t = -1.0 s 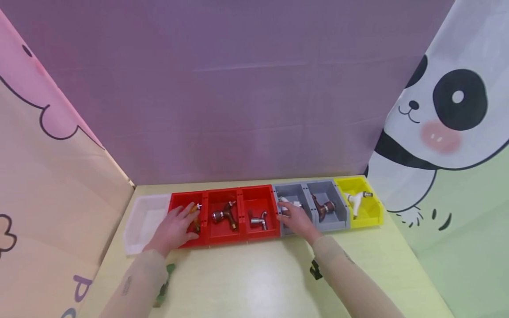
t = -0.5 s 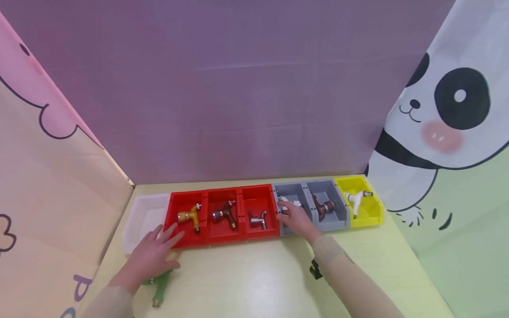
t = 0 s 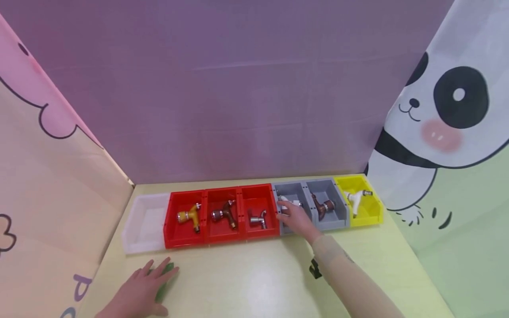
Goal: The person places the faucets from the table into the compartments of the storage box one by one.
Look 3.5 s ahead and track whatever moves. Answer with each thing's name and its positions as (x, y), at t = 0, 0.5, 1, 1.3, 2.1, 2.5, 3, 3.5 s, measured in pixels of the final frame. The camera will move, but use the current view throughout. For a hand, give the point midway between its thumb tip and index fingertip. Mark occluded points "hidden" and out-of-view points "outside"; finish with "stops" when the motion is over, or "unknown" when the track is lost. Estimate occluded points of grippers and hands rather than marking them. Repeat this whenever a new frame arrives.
green faucet: (163, 283) (162, 282) (162, 279) (159, 272) (148, 229) (148, 218) stops
left hand: (176, 290) (171, 296) (169, 289) (167, 281) (157, 239) (157, 227) stops

